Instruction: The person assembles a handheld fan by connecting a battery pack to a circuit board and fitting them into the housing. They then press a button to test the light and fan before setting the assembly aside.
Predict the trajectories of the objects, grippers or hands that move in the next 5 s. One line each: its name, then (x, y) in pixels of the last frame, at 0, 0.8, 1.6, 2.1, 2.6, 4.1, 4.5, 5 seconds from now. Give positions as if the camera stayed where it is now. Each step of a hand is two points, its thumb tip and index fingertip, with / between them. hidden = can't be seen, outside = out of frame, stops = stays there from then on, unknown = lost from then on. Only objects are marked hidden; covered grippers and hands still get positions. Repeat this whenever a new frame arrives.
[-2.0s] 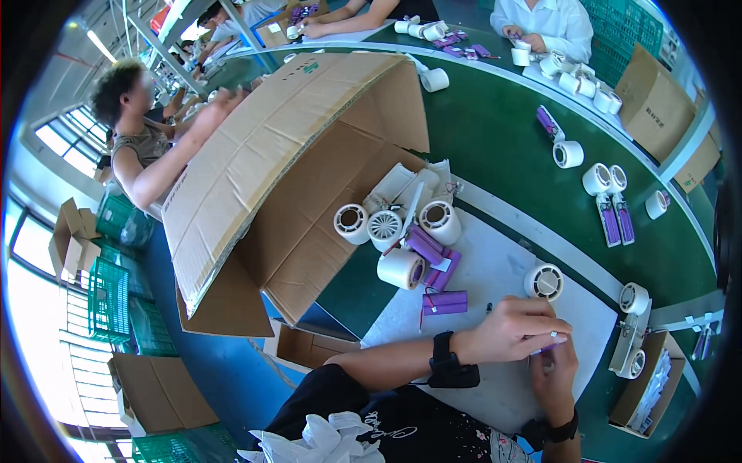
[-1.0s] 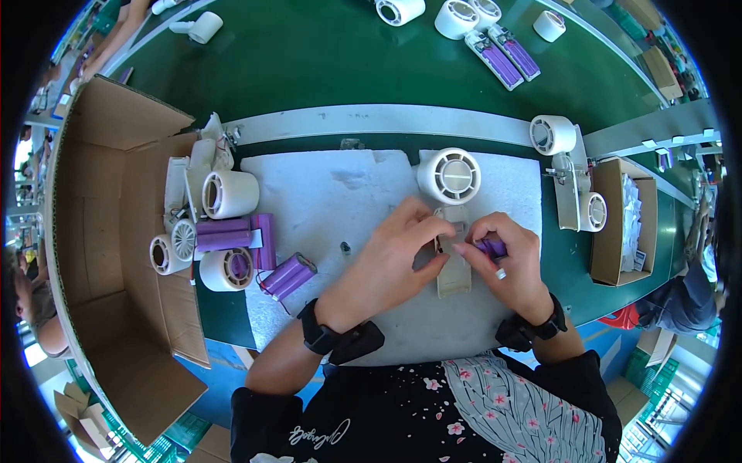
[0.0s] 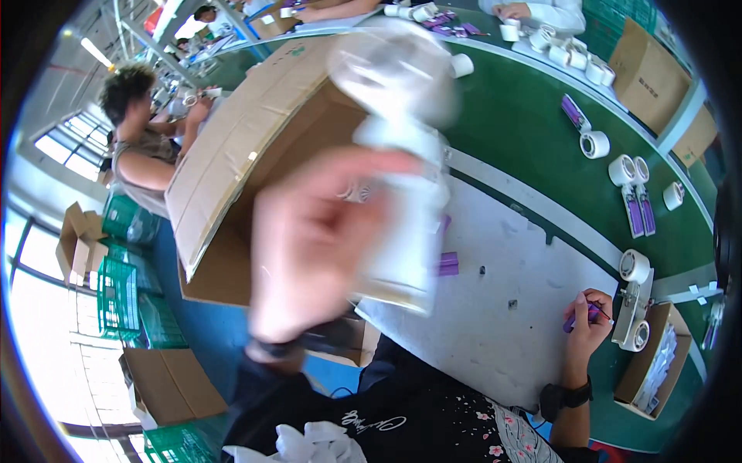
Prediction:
white handheld fan housing: (398, 150) (188, 98) hidden hidden hidden hidden hidden hidden
purple battery pack: (583, 315) (577, 308) (574, 310) (573, 325) (608, 310) (628, 207) (603, 266) (575, 298)
white handheld fan housing: (352, 183) (352, 183) (351, 177) (513, 272) (598, 279) (610, 274) stops
white handheld fan housing: hidden hidden hidden hidden hidden (591, 225) (574, 262) (559, 277)
left hand: (376, 212)/(404, 177) (177, 104)/(174, 97) (345, 202)/(345, 174) (463, 271)/(498, 266) (540, 274)/(557, 270) (574, 219)/(573, 227) (576, 274)/(569, 261) (536, 296)/(538, 287)
right hand: (581, 296)/(587, 298) (564, 292)/(570, 294) (563, 295)/(569, 297) (572, 298)/(573, 298) (594, 307)/(602, 304) (616, 231)/(603, 177) (587, 280)/(594, 234) (558, 301)/(588, 261)

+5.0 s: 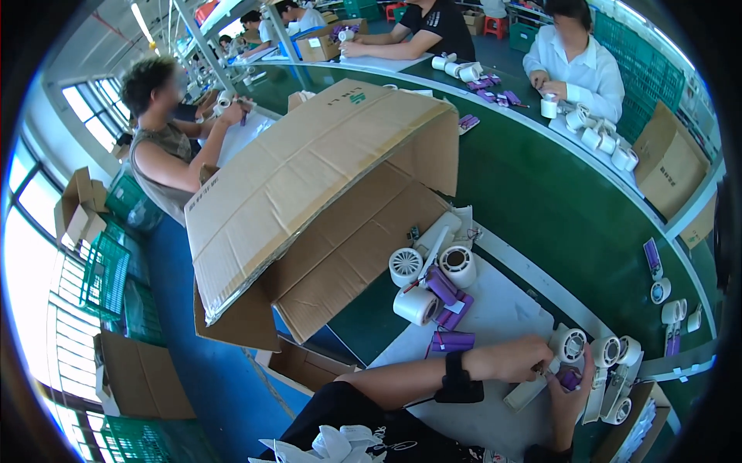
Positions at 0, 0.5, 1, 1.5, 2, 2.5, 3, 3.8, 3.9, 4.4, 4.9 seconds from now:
purple battery pack: (568, 377) (541, 396) (543, 398) (534, 399) (556, 397) (543, 405) (547, 404) stops
white handheld fan housing: (558, 358) (550, 362) (551, 362) (548, 362) (545, 369) (546, 364) (552, 366) stops
left hand: (534, 374)/(537, 366) (523, 384)/(530, 378) (522, 383)/(531, 379) (510, 373)/(523, 377) (513, 388)/(523, 382) (523, 383)/(524, 378) (524, 384)/(535, 376) (525, 384)/(537, 375) (523, 385)/(537, 376) (529, 383)/(540, 370) (530, 385)/(543, 370)
right hand: (553, 378)/(586, 345) (527, 394)/(538, 383) (529, 392)/(539, 384) (523, 393)/(530, 384) (544, 391)/(558, 375) (529, 394)/(534, 387) (533, 395)/(538, 385) unknown

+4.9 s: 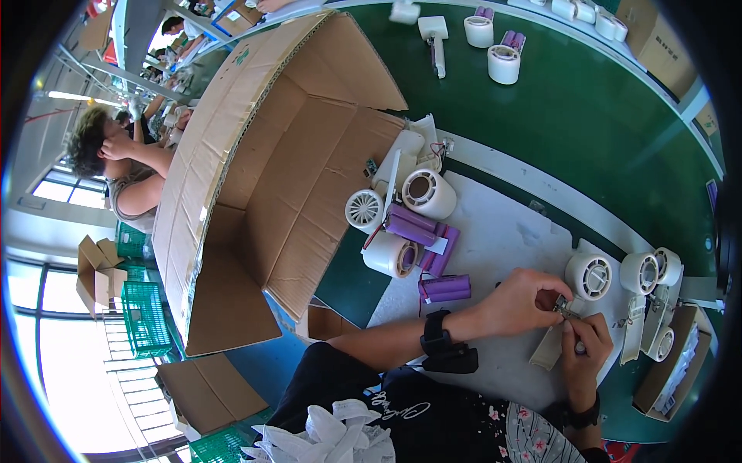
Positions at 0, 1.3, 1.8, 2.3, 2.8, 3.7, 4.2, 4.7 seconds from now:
purple battery pack: (580, 345) (579, 335) (587, 326) (583, 338) (578, 344) (581, 344) (584, 338) (590, 340)
left hand: (554, 320)/(567, 299) (551, 325)/(564, 313) (557, 321)/(570, 303) (548, 326)/(572, 303) (547, 324)/(566, 304) (557, 322)/(572, 301) (561, 316)/(579, 308) (567, 305)/(580, 305)
right hand: (565, 325)/(569, 319) (568, 327)/(581, 304) (571, 317)/(582, 299) (569, 325)/(575, 312) (567, 328)/(576, 312) (572, 326)/(579, 311) (569, 326)/(580, 312) (577, 357)/(586, 328)

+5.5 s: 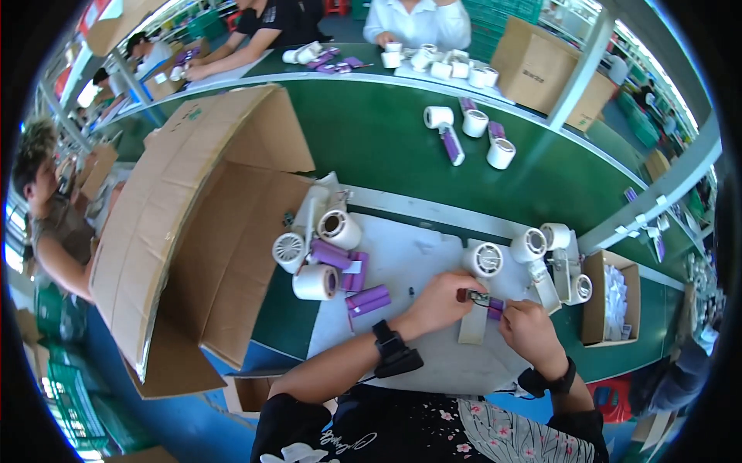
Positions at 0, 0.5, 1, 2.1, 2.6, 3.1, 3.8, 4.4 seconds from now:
purple battery pack: (496, 309) (496, 313) (497, 310) (490, 309) (493, 330) (490, 336) (466, 334) (465, 331)
white handheld fan housing: (480, 278) (480, 281) (480, 279) (469, 271) (463, 283) (462, 282) (467, 283) (468, 284)
left hand: (468, 303)/(483, 293) (469, 305)/(483, 293) (470, 306)/(484, 292) (460, 297)/(476, 283) (459, 308)/(474, 291) (461, 308)/(471, 289) (453, 309)/(473, 291) (463, 324)/(475, 290)
right hand: (504, 319)/(513, 322) (506, 322)/(506, 317) (504, 319)/(506, 314) (483, 315)/(484, 288) (505, 340)/(483, 300) (498, 354)/(488, 302) (471, 352)/(474, 315) (465, 348)/(477, 314)

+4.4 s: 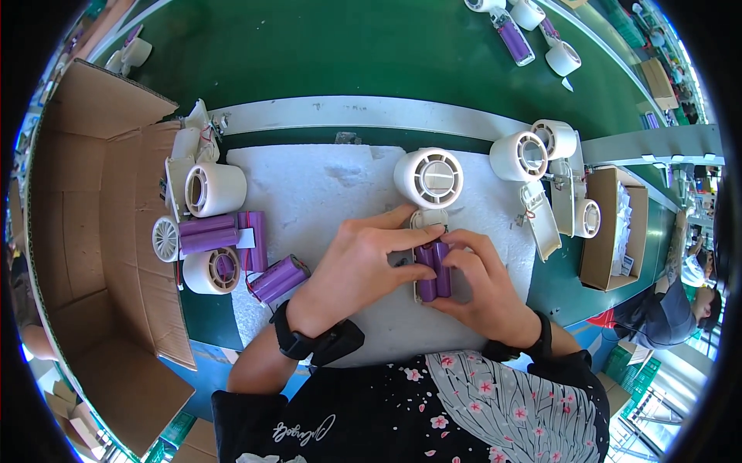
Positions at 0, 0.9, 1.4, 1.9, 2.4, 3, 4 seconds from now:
purple battery pack: (432, 271) (429, 267) (444, 25) stops
white handheld fan housing: (527, 181) (527, 181) (527, 181) (527, 181) (527, 181) (517, 180) (458, 195)
white handheld fan housing: (429, 208) (428, 205) (451, 2) stops
purple battery pack: (277, 279) (277, 279) (277, 279) (288, 282) (369, 234) (432, 214) (497, 221)
left hand: (424, 277)/(439, 229) (423, 270)/(440, 224) (354, 250)/(361, 208) (300, 277)/(302, 243) (353, 239)/(349, 193) (410, 204)/(420, 182) (439, 252)/(465, 224)
right hand: (434, 300)/(444, 264) (430, 300)/(428, 250) (513, 165)/(525, 124) (522, 216)/(536, 184) (503, 249)/(511, 213) (513, 236)/(531, 201) (501, 201)/(483, 193)

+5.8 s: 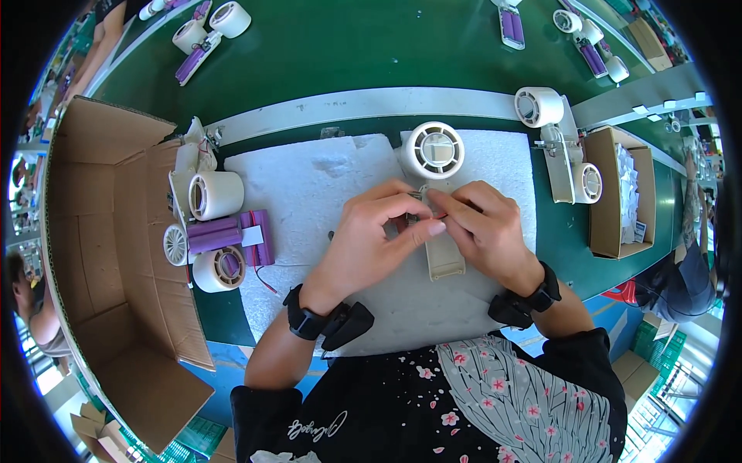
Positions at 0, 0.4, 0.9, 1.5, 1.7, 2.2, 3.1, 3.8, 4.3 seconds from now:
left hand: (428, 235)/(435, 217) (422, 226)/(425, 207) (418, 230)/(421, 200) (414, 228)/(432, 194) (411, 222)/(435, 187) (413, 218)/(424, 196) (417, 224)/(432, 197) (417, 217)/(433, 190) (418, 220)/(442, 206)
right hand: (446, 215)/(436, 197) (443, 222)/(435, 208) (442, 227)/(436, 215) (439, 230)/(436, 222) (438, 218)/(441, 198) (435, 219)/(438, 186) (449, 223)/(450, 202) (450, 218)/(447, 197) (448, 242)/(449, 179)

